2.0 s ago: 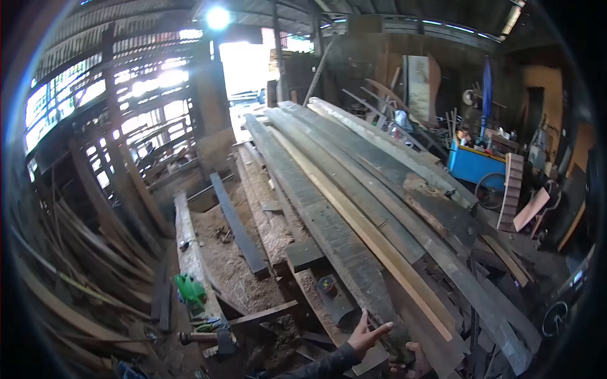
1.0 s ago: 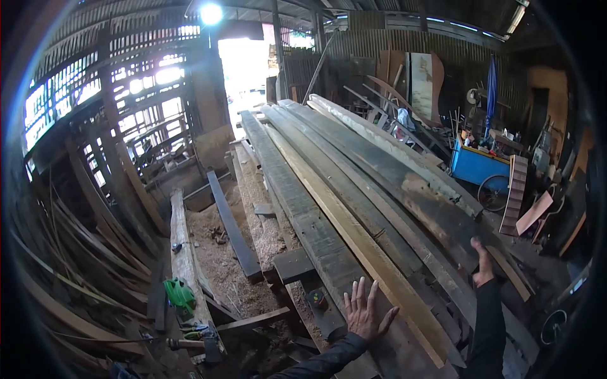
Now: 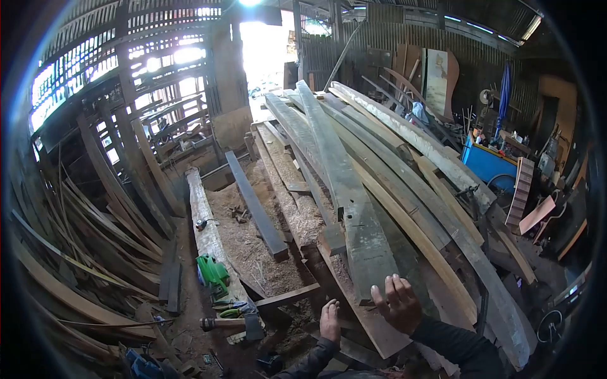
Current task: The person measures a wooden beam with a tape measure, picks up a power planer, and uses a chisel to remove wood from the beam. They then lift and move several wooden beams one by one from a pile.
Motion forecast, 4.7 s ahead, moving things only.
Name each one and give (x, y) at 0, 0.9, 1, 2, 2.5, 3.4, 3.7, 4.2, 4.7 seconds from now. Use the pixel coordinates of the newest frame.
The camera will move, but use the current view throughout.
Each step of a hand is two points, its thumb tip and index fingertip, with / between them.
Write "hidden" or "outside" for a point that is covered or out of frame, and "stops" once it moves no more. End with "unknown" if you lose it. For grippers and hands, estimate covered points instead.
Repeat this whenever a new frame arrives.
dark grey beam with mortise hole: (343, 180) (357, 175) stops
left hand: (330, 306)/(334, 300) (406, 276)/(391, 256) (414, 272)/(401, 253) (435, 272)/(430, 255) (419, 266)/(422, 245) (418, 264)/(419, 246) (420, 263)/(420, 248) (431, 255)/(425, 244) (430, 252)/(423, 243)
right hand: (383, 300)/(376, 288) (483, 292)/(499, 268) (495, 276)/(509, 254) (456, 233)/(459, 216) (438, 298)/(448, 285) (442, 293)/(451, 277) (486, 238)/(493, 228) (501, 220)/(513, 211) (496, 217)/(504, 210)

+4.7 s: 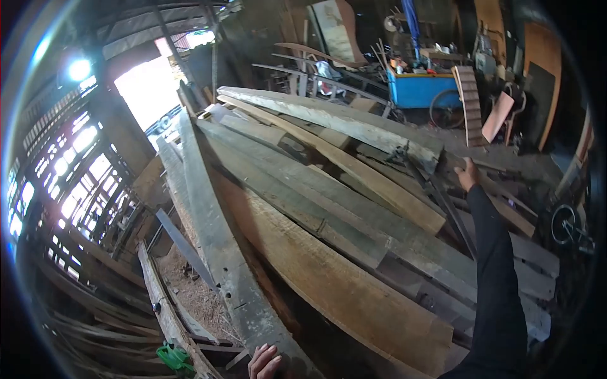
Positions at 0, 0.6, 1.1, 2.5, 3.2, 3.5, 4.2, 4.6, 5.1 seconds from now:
white-painted beam with tenon end: (337, 118) (343, 122) (348, 115) (282, 133) (311, 206) (311, 204) (288, 212) (246, 222) (237, 228)
left hand: (288, 372)/(277, 357) (291, 362)/(278, 352) (294, 369)/(280, 353) (292, 378)/(273, 367) outside/(258, 364) outside outside outside outside
right hand: (453, 169)/(461, 153) (455, 166)/(463, 156) (461, 152)/(469, 150) (332, 261)/(350, 233) unknown

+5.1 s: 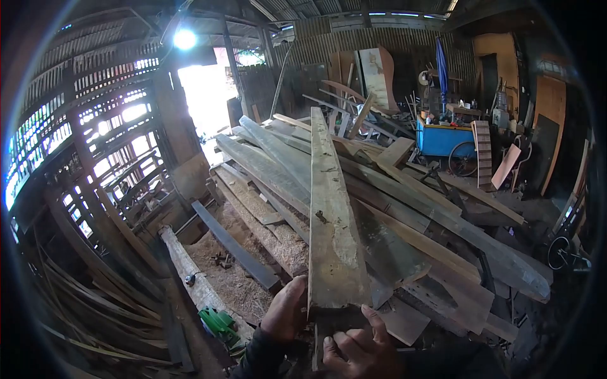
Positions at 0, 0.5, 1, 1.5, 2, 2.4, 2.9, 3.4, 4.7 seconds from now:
white-painted beam with tenon end: (330, 199) (349, 197) (330, 200) (338, 199) (338, 192) (341, 198) (335, 231) (306, 238) (295, 220)
left hand: (296, 277)/(318, 279) (311, 283)/(319, 282) (271, 296)/(278, 291) (278, 291)/(283, 284) (276, 284)/(280, 276) (285, 287)/(292, 280) (299, 303)/(314, 302) (316, 319)/(320, 311) (323, 281)/(334, 276)
right hand: (338, 354)/(335, 346) (388, 367)/(386, 339) (395, 377)/(385, 374) (403, 369)/(392, 371) (398, 364)/(387, 363) (397, 378)/(388, 377) (394, 343)/(389, 329) (379, 347)/(379, 328) (299, 376)/(290, 359)

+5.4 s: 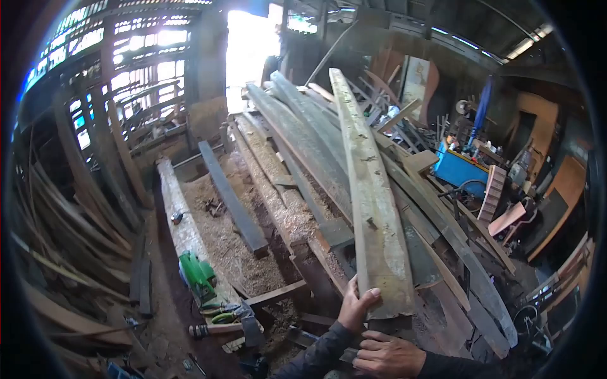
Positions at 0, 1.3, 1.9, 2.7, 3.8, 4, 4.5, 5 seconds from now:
white-painted beam with tenon end: (369, 185) (382, 191) (348, 185) (369, 185) (375, 186) (356, 189) (344, 183) (338, 180)
left hand: (377, 290)/(366, 273) (391, 276)/(394, 262) (355, 295)/(382, 283) (404, 268)/(383, 254) (393, 261)/(395, 249) (360, 274)/(376, 264) (394, 271)/(376, 261) (359, 289)/(352, 271)
right hand: (364, 371)/(366, 364) (428, 326)/(422, 319) (382, 347)/(387, 328) (442, 321)/(446, 303) (416, 337)/(435, 307) (388, 345)/(411, 315) (380, 355)/(412, 317) (394, 348)/(393, 331)

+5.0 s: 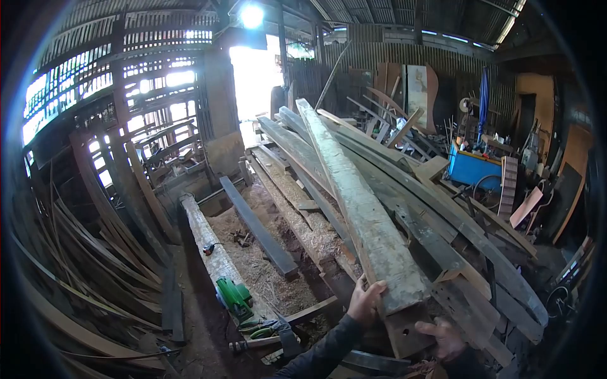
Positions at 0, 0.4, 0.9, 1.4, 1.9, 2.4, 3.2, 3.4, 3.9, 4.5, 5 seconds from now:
white-painted beam with tenon end: (353, 194) (350, 209) (350, 206) (334, 212) (330, 219) (317, 214) (308, 219) (309, 220) (305, 226) (294, 240) (298, 259)
left hand: (382, 284)/(376, 272) (367, 303)/(375, 287) (388, 287)/(380, 282) (363, 297)/(381, 288) (354, 305)/(364, 302) (351, 302)/(362, 303) (344, 302)/(353, 299) (343, 305)/(358, 304) (339, 309)/(357, 304) (323, 323)/(343, 314) (324, 334)/(337, 333)
right hand: (420, 331)/(418, 318) (400, 339)/(400, 325) (409, 339)/(416, 322) (420, 327)/(424, 314) (398, 343)/(393, 338) (382, 348)/(384, 338) (376, 350)/(382, 344) (378, 348)/(384, 351) (376, 341)/(377, 345) (364, 360)/(364, 354) (354, 365)/(360, 356)

